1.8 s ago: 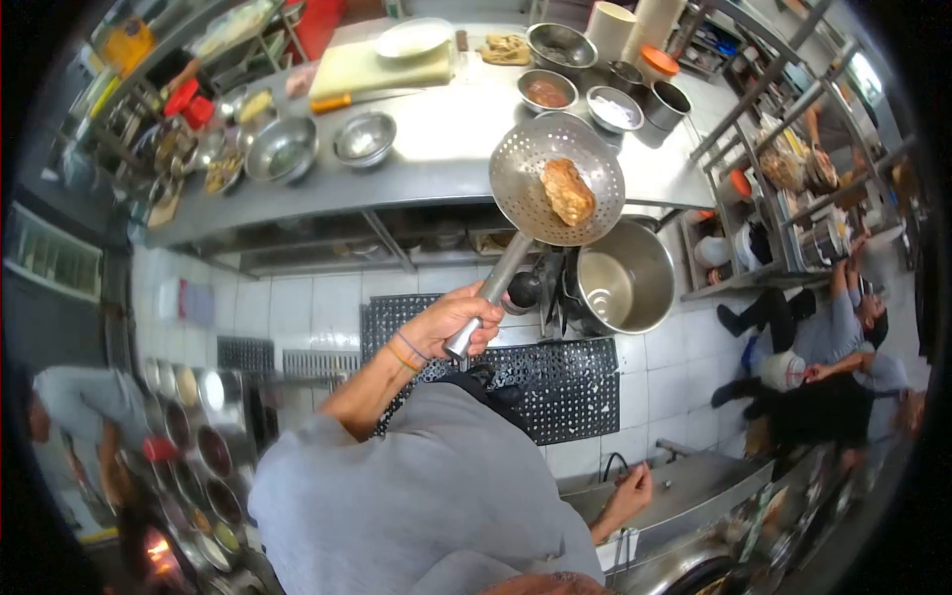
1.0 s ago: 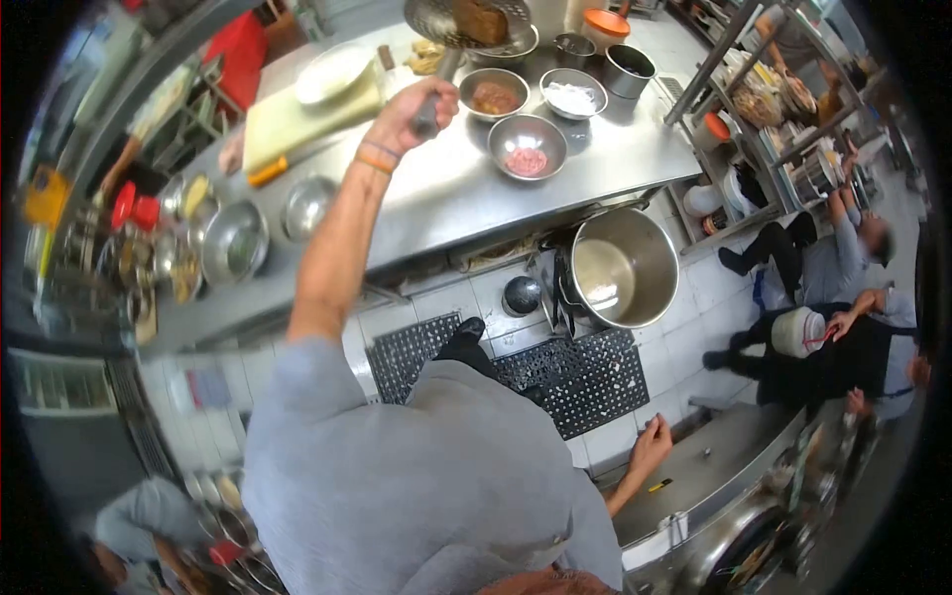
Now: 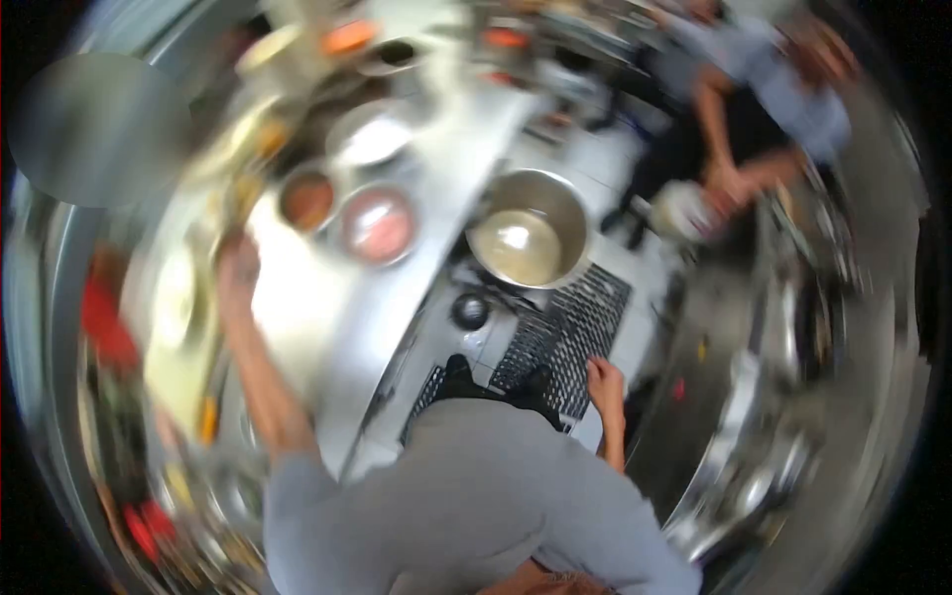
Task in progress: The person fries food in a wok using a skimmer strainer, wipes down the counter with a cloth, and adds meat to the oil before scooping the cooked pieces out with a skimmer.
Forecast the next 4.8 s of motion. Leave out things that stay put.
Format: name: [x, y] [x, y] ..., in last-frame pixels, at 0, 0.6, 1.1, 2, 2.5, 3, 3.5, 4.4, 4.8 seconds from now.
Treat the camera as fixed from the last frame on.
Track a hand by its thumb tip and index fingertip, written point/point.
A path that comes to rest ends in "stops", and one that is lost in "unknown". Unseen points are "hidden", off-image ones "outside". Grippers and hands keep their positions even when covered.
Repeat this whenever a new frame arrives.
perforated steel skimmer: [256, 146] [589, 339] [769, 402] [797, 242] [787, 244] stops
left hand: [224, 245]/[224, 250] [460, 412]/[479, 398] [720, 442]/[721, 433] [797, 260]/[795, 263] [736, 245]/[741, 245] [742, 275]/[743, 279] [767, 288]/[763, 277] [719, 183]/[714, 179] [768, 269]/[758, 268]
right hand: [591, 364]/[591, 359] [587, 414]/[585, 408] [675, 459]/[675, 454] [727, 478]/[723, 473] [730, 470]/[727, 466] [726, 487]/[723, 481] [731, 491]/[729, 484] [802, 366]/[810, 366] [795, 357]/[809, 357]

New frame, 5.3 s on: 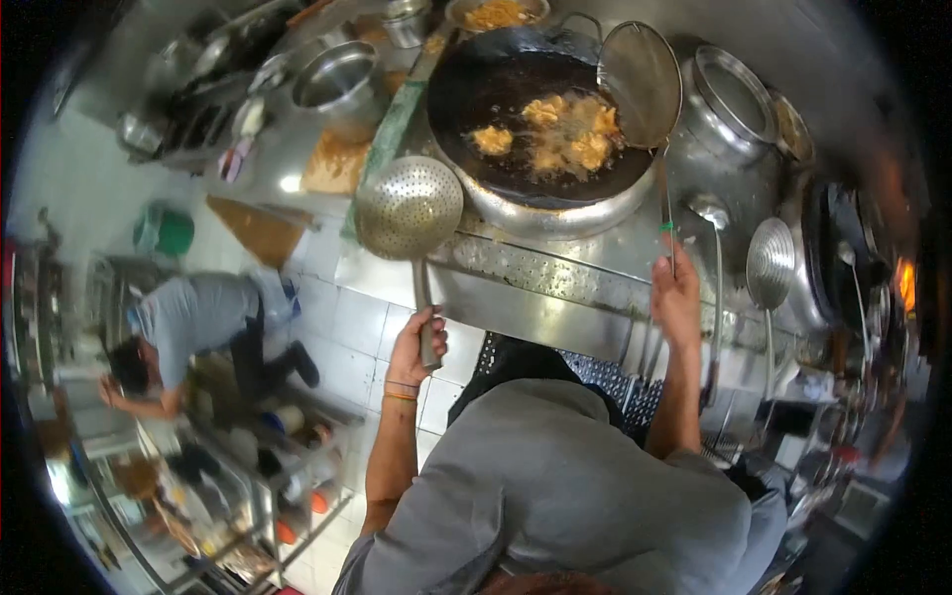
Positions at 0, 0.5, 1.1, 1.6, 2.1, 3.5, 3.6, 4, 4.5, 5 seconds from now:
perforated steel skimmer: [409, 210] [319, 144] [365, 60] [367, 44] [354, 96] [353, 143] [358, 140] [382, 143] [382, 158] [375, 159]
mesh strainer with green-banded handle: [640, 86] [571, 120] [509, 95] [530, 100] [578, 122] [511, 85] [505, 69] [465, 54] [561, 110] [559, 108]
pale fried food slices: hidden hidden [446, 69] [464, 82] hidden [419, 103] [419, 103] [386, 98] [370, 177] [360, 178]
left hand: [426, 312]/[437, 313] [305, 296]/[316, 274] [276, 195]/[294, 177] [276, 190]/[294, 167] [277, 235]/[296, 216] [287, 269]/[303, 254] [290, 265]/[306, 251] [314, 255]/[327, 244] [303, 267]/[322, 255] [297, 277]/[313, 264]
right hand: [660, 263]/[663, 240] [621, 268]/[613, 248] [538, 292]/[548, 265] [516, 295]/[534, 270] [561, 295]/[574, 266] [567, 271]/[576, 243] [547, 237]/[560, 212] [512, 244]/[518, 216] [600, 359]/[610, 323] [591, 282]/[590, 256]

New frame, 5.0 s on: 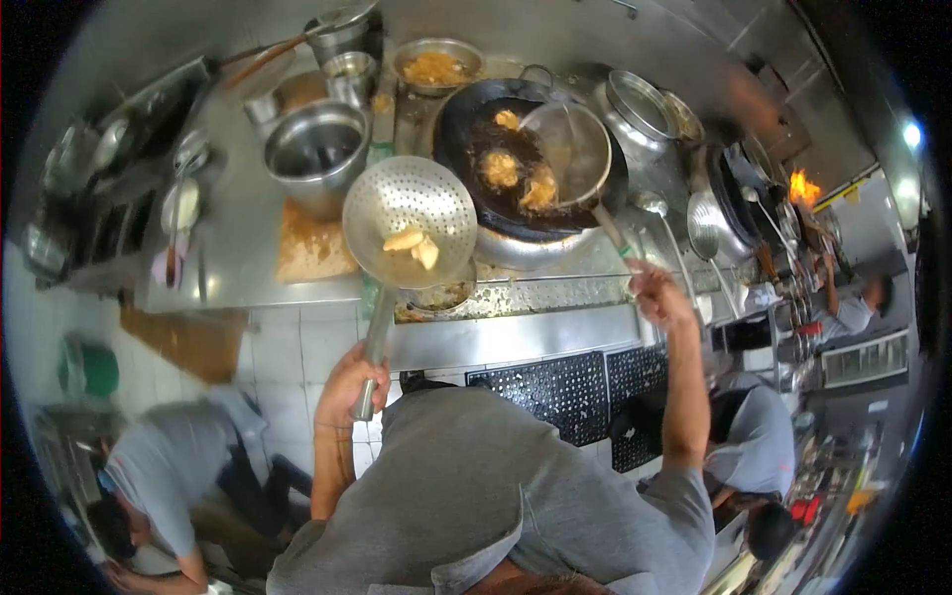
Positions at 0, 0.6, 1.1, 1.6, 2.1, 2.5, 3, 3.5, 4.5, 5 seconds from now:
perforated steel skimmer: [409, 225] [413, 232] [420, 248] [427, 266] [428, 267] [428, 266] [429, 272] [409, 261] [385, 216] [405, 193]
mesh strainer with green-banded handle: [565, 155] [570, 132] [553, 118] [553, 160] stops
long steel ladle with wooden grip: [652, 204] [652, 204] [652, 204] [652, 204] [647, 203] [681, 204] [638, 116] [436, 238] [441, 185] [471, 171]
pale fried food slices: [412, 245] [416, 254] [422, 255] [431, 273] [431, 275] [430, 275] [427, 281] [417, 267] [393, 209] [424, 172]
left hand: [380, 370]/[387, 351] [386, 376]/[394, 357] [387, 372]/[399, 359] [397, 377]/[405, 369] [353, 404]/[352, 396] [381, 366]/[401, 376] [363, 350]/[378, 360] [348, 355]/[354, 354] [305, 355]/[319, 340] [317, 347]/[330, 330]
right hand: [640, 279]/[629, 262] [646, 310]/[636, 290] [611, 257]/[613, 234] [694, 301]/[697, 298] [692, 319]/[700, 314] [715, 319]/[720, 316] [485, 369]/[497, 364] [441, 436]/[454, 440] [419, 420]/[446, 392] [413, 410]/[435, 384]

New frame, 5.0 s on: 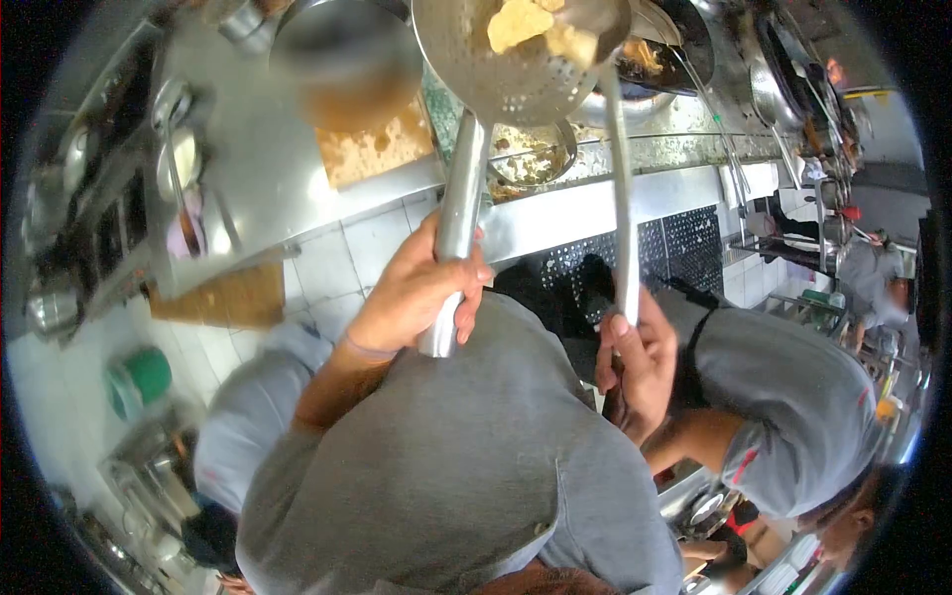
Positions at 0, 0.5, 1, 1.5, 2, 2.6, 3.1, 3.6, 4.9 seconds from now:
perforated steel skimmer: [513, 52] [515, 130] [542, 141] [575, 146] stops
long steel ladle with wooden grip: [589, 27] [516, 38] [629, 37] [849, 219] [771, 336] [746, 325] [779, 316] [826, 332] [858, 360]
pale fried food slices: [535, 27] [497, 51] [600, 41] [829, 196] [756, 326] [737, 321] [770, 312] [817, 328] [850, 361]
left hand: [484, 270]/[484, 240] [460, 267]/[470, 256] [458, 242]/[448, 226] [475, 220]/[477, 201] [602, 264]/[607, 238] [753, 328]/[752, 316] [792, 283]/[788, 277] [820, 255]/[817, 250] [749, 234]/[747, 232]
right hand: [617, 319]/[616, 279] [623, 310]/[585, 284] [669, 319]/[640, 283] [758, 371]/[758, 338] [714, 380]/[714, 372] [720, 368]/[717, 364] [758, 345]/[756, 343] [805, 346]/[802, 344] [834, 366]/[834, 363]

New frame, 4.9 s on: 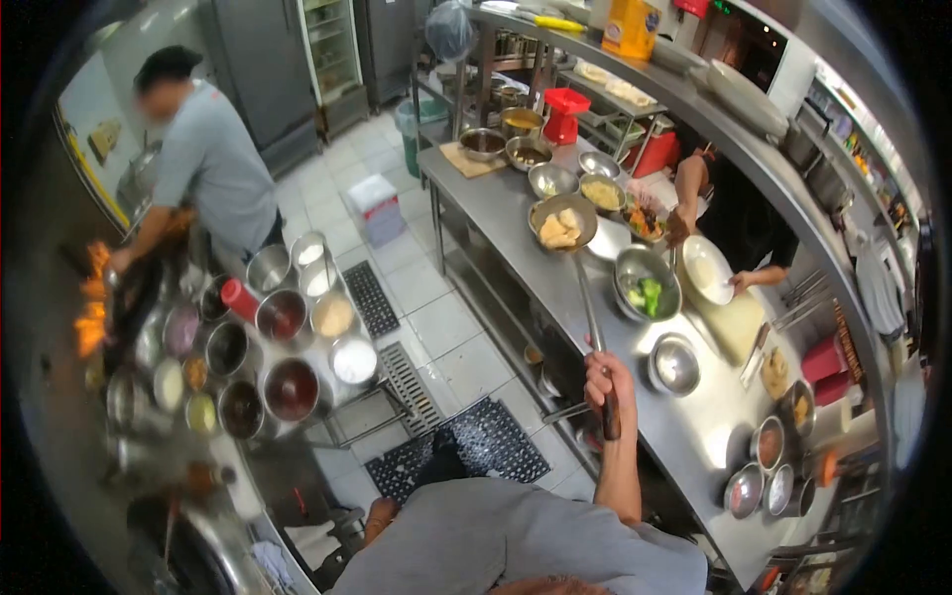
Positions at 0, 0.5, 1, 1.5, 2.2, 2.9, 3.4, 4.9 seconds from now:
long steel ladle with wooden grip: [562, 223] [546, 159] [571, 175] [330, 344] hidden outside stops
pale fried food slices: [559, 229] [550, 176] hidden hidden hidden hidden hidden hidden
left hand: [400, 507]/[399, 508] [368, 483]/[372, 484] [423, 555]/[417, 559] outside outside outside outside unknown
right hand: [600, 353]/[588, 339] [564, 219]/[564, 225] [555, 317]/[559, 307] [473, 456]/[474, 449] outside outside unknown

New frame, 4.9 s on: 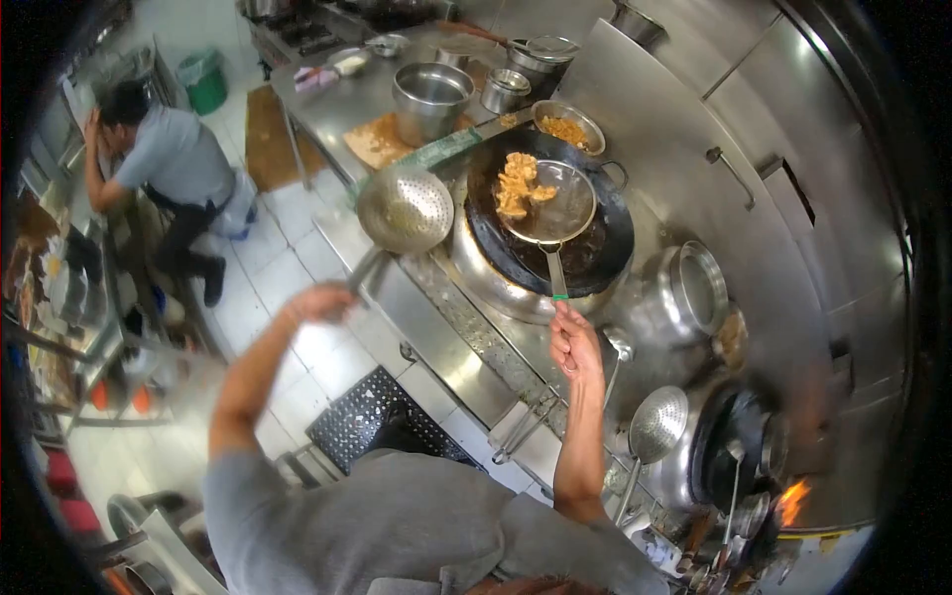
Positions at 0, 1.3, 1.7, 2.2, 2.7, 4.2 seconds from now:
perforated steel skimmer: [403, 210] [501, 193] [503, 203] [491, 206] stops
mesh strainer with green-banded handle: [547, 202] [640, 356] [647, 361] [647, 361] hidden hidden
long steel ladle with wooden grip: [616, 344] [616, 344] [626, 344] [634, 336] [692, 155] [485, 55]
left hand: [350, 297]/[350, 297] [391, 190]/[421, 165] [392, 198]/[416, 174] [380, 230]/[392, 186] [534, 230]/[540, 181] [249, 419]/[237, 404]
right hand: [561, 315]/[557, 302] [596, 453]/[608, 447] [577, 452]/[584, 457] [590, 475]/[589, 476] [617, 336]/[615, 332] [509, 200]/[506, 199]

